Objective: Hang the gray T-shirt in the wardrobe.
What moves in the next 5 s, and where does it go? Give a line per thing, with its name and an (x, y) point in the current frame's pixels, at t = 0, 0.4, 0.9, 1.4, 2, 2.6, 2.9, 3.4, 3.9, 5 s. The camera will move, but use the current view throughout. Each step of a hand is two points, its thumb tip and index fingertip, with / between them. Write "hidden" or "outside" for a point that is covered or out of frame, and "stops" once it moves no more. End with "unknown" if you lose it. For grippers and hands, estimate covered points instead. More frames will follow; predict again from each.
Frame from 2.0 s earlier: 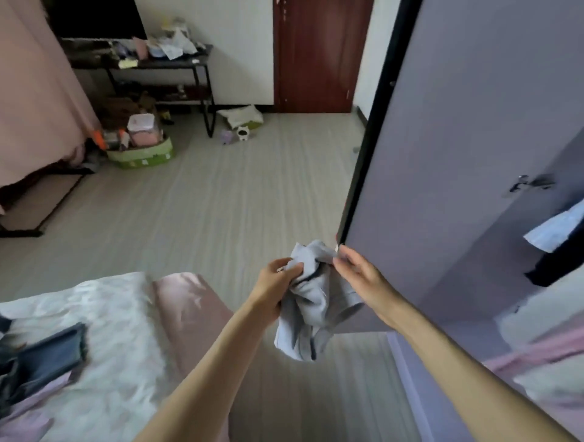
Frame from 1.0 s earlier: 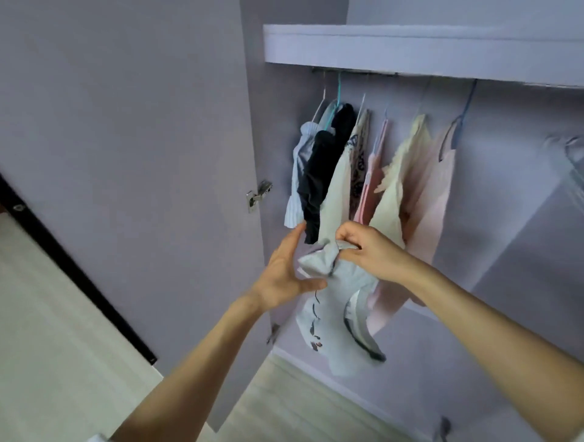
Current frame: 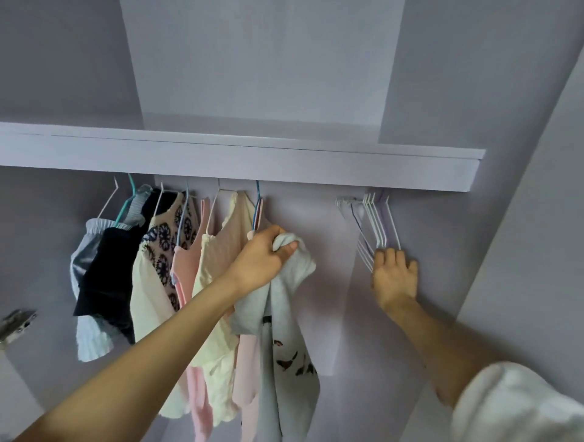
gray T-shirt with dog print: (281, 337) (282, 326) (274, 352) (234, 401) outside outside outside outside outside outside
white wire hanger: (374, 232) (374, 231) (371, 233) (336, 275) (275, 351) (226, 275) (188, 273) (153, 292) (112, 327) (134, 324)
left hand: (295, 240)/(290, 246) (294, 235)/(290, 242) (272, 258)/(281, 257) (250, 313)/(230, 324) (182, 393)/(175, 377) (68, 417)/(74, 415) (35, 421)/(44, 421) outside outside outside
right hand: (385, 292)/(384, 272) (388, 269)/(384, 274) (381, 257)/(383, 245) (341, 338)/(338, 326) (322, 343)/(307, 370) (237, 290)/(231, 326) (199, 283)/(192, 322) (204, 271)/(199, 299) (166, 296)/(164, 325) (142, 284)/(159, 296)

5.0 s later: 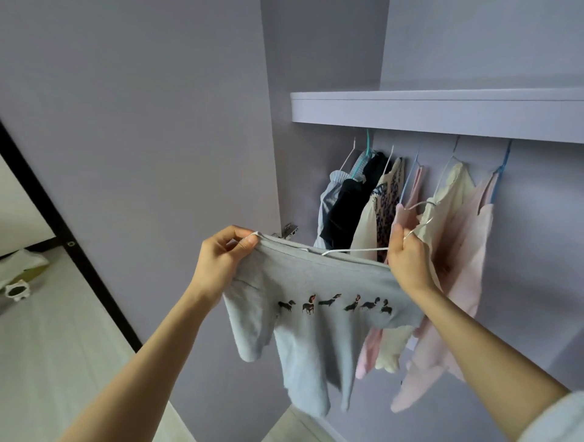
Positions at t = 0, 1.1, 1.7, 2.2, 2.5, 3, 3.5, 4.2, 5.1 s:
gray T-shirt with dog print: (315, 314) (333, 324) (362, 324) (363, 343) (355, 346) (332, 329) (340, 353) (344, 325) (360, 345)
white wire hanger: (374, 253) (395, 250) (401, 256) (373, 249) (370, 254) (365, 259) (364, 267) (347, 255) (383, 269)
left hand: (258, 237)/(259, 242) (248, 250)/(254, 269) (290, 244)/(295, 240) (311, 248)/(316, 254) (310, 253)/(314, 259) (301, 266)/(305, 266) (295, 277)/(306, 275) (292, 259)/(296, 262) (321, 267)/(326, 268)
right hand: (394, 223)/(396, 239) (414, 219)/(410, 241) (412, 222)/(412, 247) (447, 270)/(438, 261) (434, 280)/(435, 268) (418, 312)/(422, 288) (439, 320)/(448, 308) (468, 299)/(462, 292) (470, 298)/(461, 303)

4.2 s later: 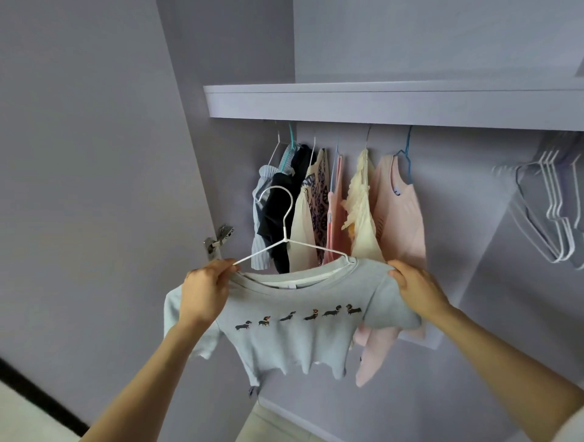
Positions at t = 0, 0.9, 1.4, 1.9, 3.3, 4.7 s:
gray T-shirt with dog print: (292, 317) (312, 333) (328, 332) (529, 431) (424, 231) hidden
white wire hanger: (286, 249) (323, 256) (334, 261) (460, 316) (430, 170) hidden
left hand: (230, 262)/(235, 264) (261, 266)/(266, 266) (276, 266)/(281, 266) (378, 287)/(385, 286) (397, 227)/(404, 207) unknown
right hand: (394, 269)/(388, 264) (395, 268)/(389, 274) (399, 291)/(401, 297) (523, 336)/(552, 355) (436, 211)/(439, 202) unknown

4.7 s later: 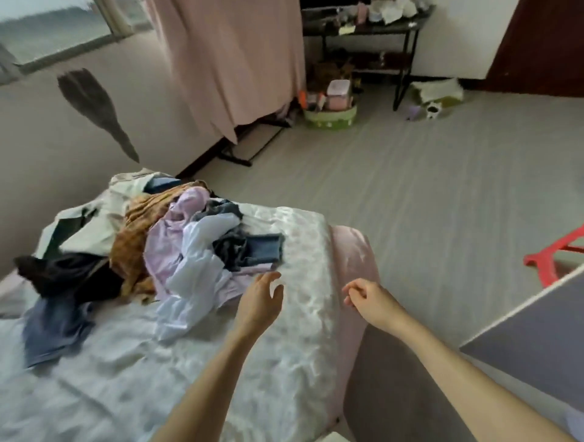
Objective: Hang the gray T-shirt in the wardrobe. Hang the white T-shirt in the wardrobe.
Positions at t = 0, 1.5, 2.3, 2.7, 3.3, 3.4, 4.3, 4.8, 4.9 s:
white T-shirt with black print: (196, 273) (249, 236) outside outside outside outside hidden hidden hidden
left hand: (279, 286)/(278, 274) (288, 256)/(284, 236) outside outside unknown
right hand: (350, 289)/(342, 295) (302, 225)/(297, 226) outside outside outside unknown

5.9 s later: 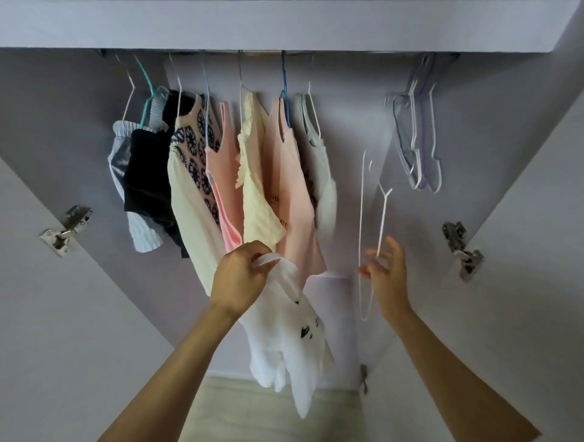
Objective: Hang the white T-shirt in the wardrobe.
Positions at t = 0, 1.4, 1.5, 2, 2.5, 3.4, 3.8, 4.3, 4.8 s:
white T-shirt with black print: (285, 333) (223, 358) (225, 361) (226, 371) (225, 345) (220, 331) (222, 321) (240, 323) (220, 334)
white wire hanger: (374, 232) (339, 272) (339, 267) (261, 263) (272, 228) (242, 221) (266, 219) (244, 225) (207, 222)
left hand: (275, 253)/(271, 258) (217, 284)/(214, 282) (223, 286)/(222, 284) (227, 262)/(229, 262) (129, 276)/(137, 266) (141, 270)/(127, 238) (93, 272)/(107, 267) (156, 262)/(163, 255) (128, 257)/(141, 267)
right hand: (369, 257)/(380, 238) (380, 288)/(377, 297) (373, 277)/(375, 287) (289, 249)/(295, 266) (309, 202)/(309, 218) (250, 193)/(258, 216) (275, 196)/(283, 216) (249, 197)/(260, 223) (290, 210)/(276, 201)

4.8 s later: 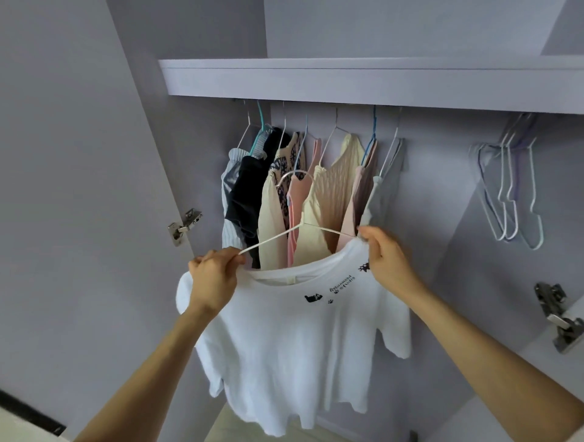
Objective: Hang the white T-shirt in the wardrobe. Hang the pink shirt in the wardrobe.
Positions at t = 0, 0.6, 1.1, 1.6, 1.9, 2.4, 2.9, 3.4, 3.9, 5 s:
white T-shirt with black print: (297, 333) (282, 326) (328, 353) (458, 392) (438, 342) (406, 234) (399, 245) (405, 231) (405, 231) hidden
white wire hanger: (301, 235) (270, 243) (322, 278) (443, 280) (451, 217) (434, 149) (417, 156) (424, 159) hidden hidden
left hand: (236, 252)/(241, 262) (211, 262)/(216, 265) (278, 282)/(283, 280) (348, 255)/(345, 240) (360, 221)/(359, 200) (379, 217)/(381, 188) (376, 228)/(381, 202) (312, 266)/(312, 252) outside unknown
right hand: (371, 238)/(358, 228) (397, 273)/(391, 257) (402, 318)/(419, 327) (509, 338)/(506, 359) (488, 277)/(490, 284) (449, 202)/(452, 196) (424, 206)/(429, 204) (360, 270)/(353, 265) outside unknown

